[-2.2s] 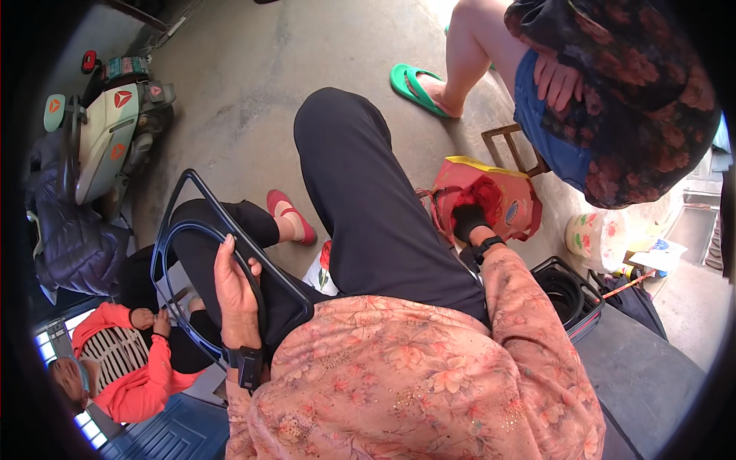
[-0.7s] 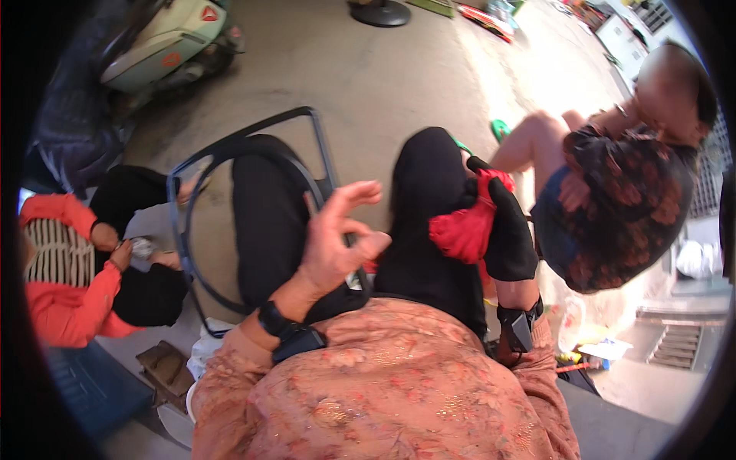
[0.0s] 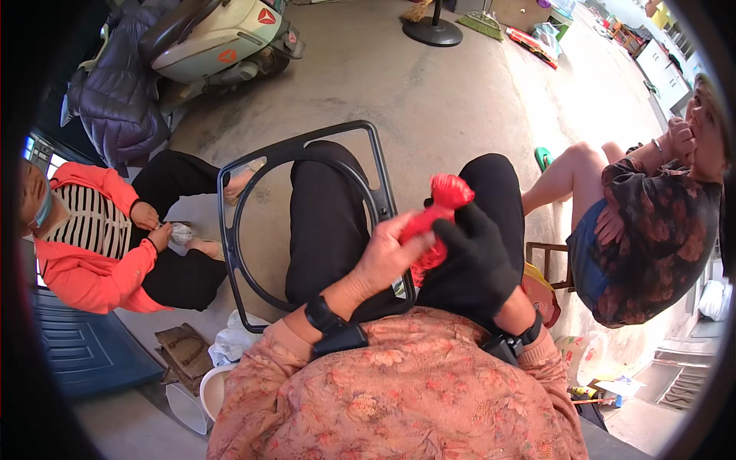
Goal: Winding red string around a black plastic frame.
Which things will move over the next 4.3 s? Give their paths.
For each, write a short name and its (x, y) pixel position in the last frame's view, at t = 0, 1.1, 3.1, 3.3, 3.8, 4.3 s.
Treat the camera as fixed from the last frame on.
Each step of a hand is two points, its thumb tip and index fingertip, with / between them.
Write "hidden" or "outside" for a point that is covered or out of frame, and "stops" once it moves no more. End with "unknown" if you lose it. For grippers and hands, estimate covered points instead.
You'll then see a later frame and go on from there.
black plastic frame: (308, 224) (319, 224) (319, 240) (328, 237) stops
red string bundle: (432, 224) (531, 275) (474, 246) (474, 247) (414, 242) (415, 246)
left hand: (429, 233)/(434, 216) (398, 211)/(381, 236) (358, 190)/(354, 181) (367, 192)/(367, 193) (376, 225)/(386, 205) (385, 219)/(390, 219)
right hand: (449, 221)/(444, 203) (563, 253)/(551, 250) (467, 224)/(467, 223) (468, 220)/(462, 219) (400, 218)/(387, 217) (396, 229)/(389, 228)

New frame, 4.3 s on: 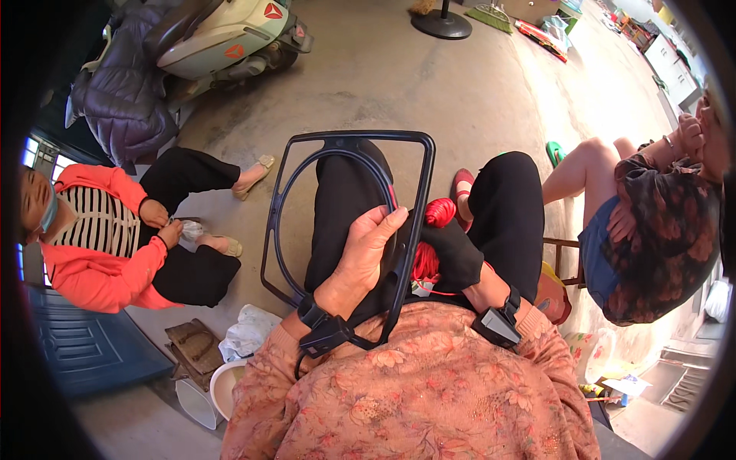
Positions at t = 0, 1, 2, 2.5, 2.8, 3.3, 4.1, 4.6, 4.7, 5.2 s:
red string bundle: (431, 240) (431, 246) (403, 232) (415, 221) (416, 218) (531, 225) (444, 266) (442, 258) (438, 249) (460, 268)
left hand: (402, 212)/(407, 212) (397, 248)/(401, 259) (408, 263)/(412, 241) (403, 248)/(406, 238) (405, 243)/(407, 237) (398, 243)/(390, 247) (402, 242)/(393, 234) stops
right hand: (413, 223)/(405, 222) (423, 227)/(417, 225) (406, 199)/(372, 188) (430, 203)/(414, 192) (434, 195)/(414, 187) (553, 209)/(540, 204) (424, 255)/(416, 244) (421, 248)/(416, 239) (426, 230)/(420, 227) (440, 262)/(439, 261)

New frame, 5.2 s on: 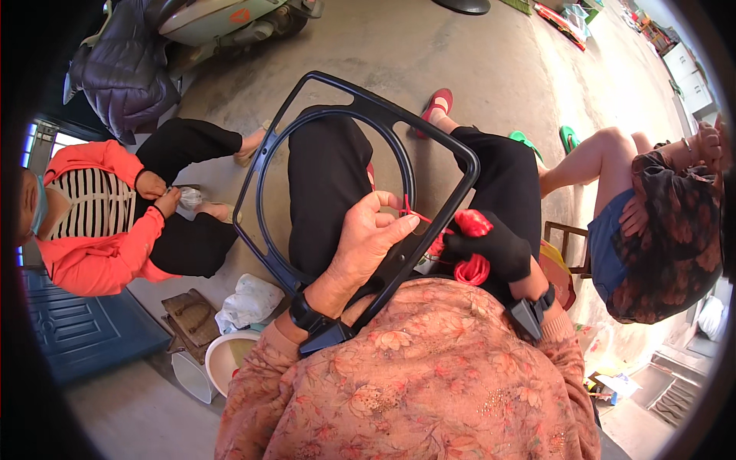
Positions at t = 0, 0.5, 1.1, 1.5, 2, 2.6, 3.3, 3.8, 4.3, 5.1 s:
red string bundle: (471, 248) (466, 232) (451, 224) (443, 218) (474, 246) (478, 243) (478, 247) (481, 184) (450, 224) (574, 247)
left hand: (414, 216)/(402, 212) (416, 220)/(406, 220) (418, 221)/(413, 232) (417, 220)/(413, 231) (414, 225)/(412, 231) (416, 230)/(424, 239) (414, 231)/(414, 239) (411, 230)/(409, 238) (425, 245)/(429, 241) (399, 217)/(402, 223)
right hand: (451, 241)/(450, 238) (454, 212)/(444, 198) (445, 201)/(435, 193) (433, 203)/(428, 201) (452, 244)/(458, 244) (459, 222)/(458, 226) (459, 225)/(456, 227) (473, 183)/(488, 154) (442, 198)/(398, 167) (587, 219)/(582, 212)

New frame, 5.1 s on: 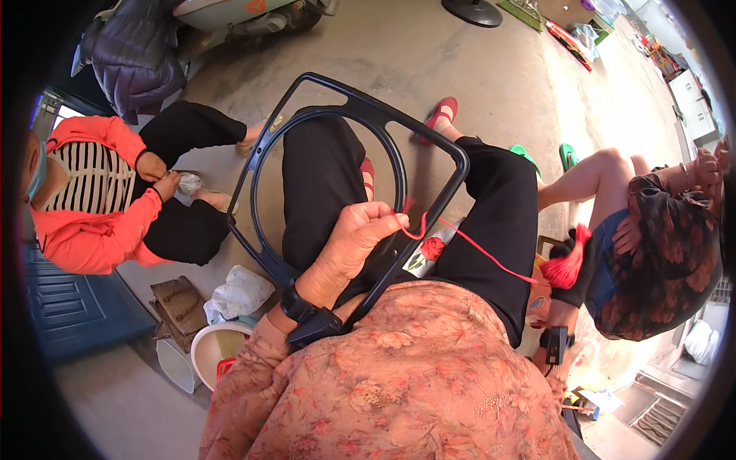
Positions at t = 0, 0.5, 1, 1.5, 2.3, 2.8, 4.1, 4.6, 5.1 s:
black plastic frame: (339, 199) (349, 199) (349, 200) (363, 197) (352, 193) (353, 195) (359, 195) (354, 195) (366, 195)
red string bundle: (567, 261) (468, 244) (456, 245) (433, 174) (513, 205) (548, 255) (450, 226) (467, 244) (424, 180)
left hand: (403, 218)/(405, 224) (410, 221)/(407, 217) (407, 222)/(406, 217) (419, 229)/(417, 234) (411, 225)/(415, 232) (413, 221)/(417, 216) (415, 223)/(409, 216) (408, 219)/(406, 217) (421, 230)/(424, 236)
right hand: (581, 235)/(577, 227) (460, 228)/(454, 214) (432, 241)/(429, 233) (447, 170)/(446, 162) (554, 197)/(532, 186) (548, 239)/(547, 229) (443, 218)/(437, 212) (452, 236)/(448, 235) (446, 165)/(441, 163)

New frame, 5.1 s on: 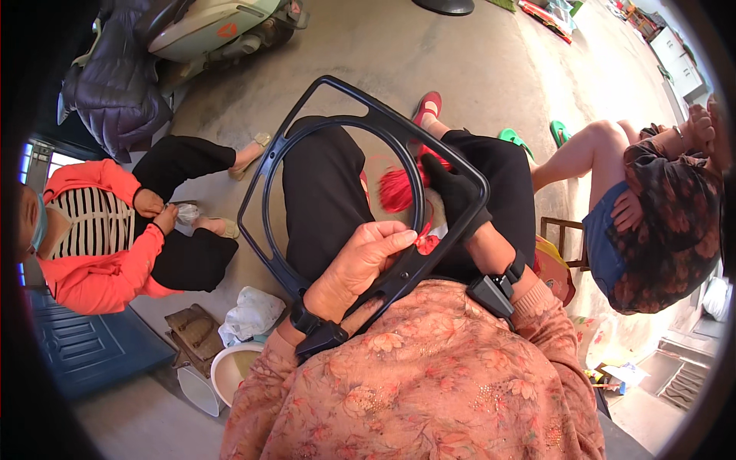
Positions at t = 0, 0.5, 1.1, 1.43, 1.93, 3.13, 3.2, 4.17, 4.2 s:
black plastic frame: (352, 206) (354, 207) (345, 203) (329, 206) (339, 203) stops
red string bundle: (408, 182) (436, 217) (455, 195) (574, 240) (445, 232) (456, 231) (460, 228) (443, 247) (442, 247)
left hand: (410, 233)/(415, 238) (414, 239)/(423, 238) (403, 228)/(412, 234) (387, 219)/(395, 227) (392, 219)/(397, 224) (395, 219)/(397, 226) (395, 221)/(399, 227) (399, 227)/(401, 235) (399, 228)/(400, 235)
right hand: (429, 164)/(424, 163) (438, 187)/(398, 172) (485, 193)/(474, 179) (589, 223)/(583, 214) (426, 225)/(419, 206) (436, 227)/(438, 217) (438, 225)/(442, 215) (426, 263)/(416, 230) (425, 264)/(416, 231)

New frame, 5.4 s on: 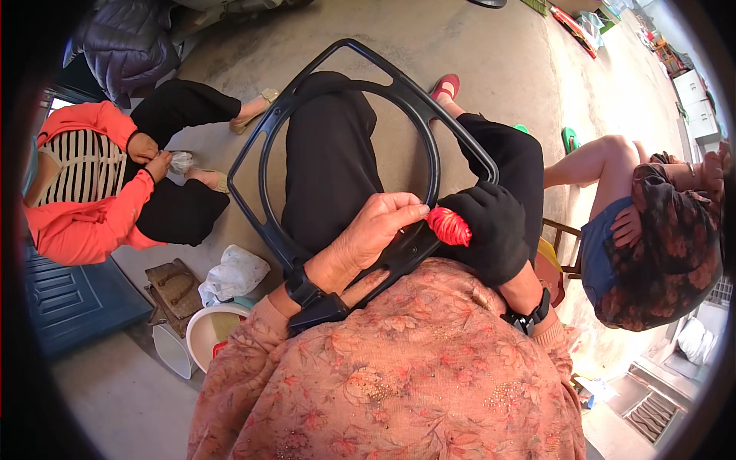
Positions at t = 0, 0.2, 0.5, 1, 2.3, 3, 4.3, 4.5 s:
black plastic frame: (354, 175) (352, 176) (353, 172) (358, 169) (352, 160) (100, 143) (368, 170) (361, 169)
red string bundle: (450, 227) (445, 217) (505, 211) (450, 204) (427, 198) (392, 196) (460, 215) (454, 210)
left hand: (424, 208)/(429, 222) (423, 206)/(428, 221) (420, 202)/(427, 215) (419, 204)/(420, 216) (373, 165)/(383, 172) unknown
right hand: (449, 231)/(448, 205) (443, 221)/(448, 204) (498, 182)/(499, 180) (438, 203)/(433, 192) (406, 187)/(401, 187) (403, 183)/(397, 165) (455, 145)/(428, 142) (453, 153)/(424, 150)

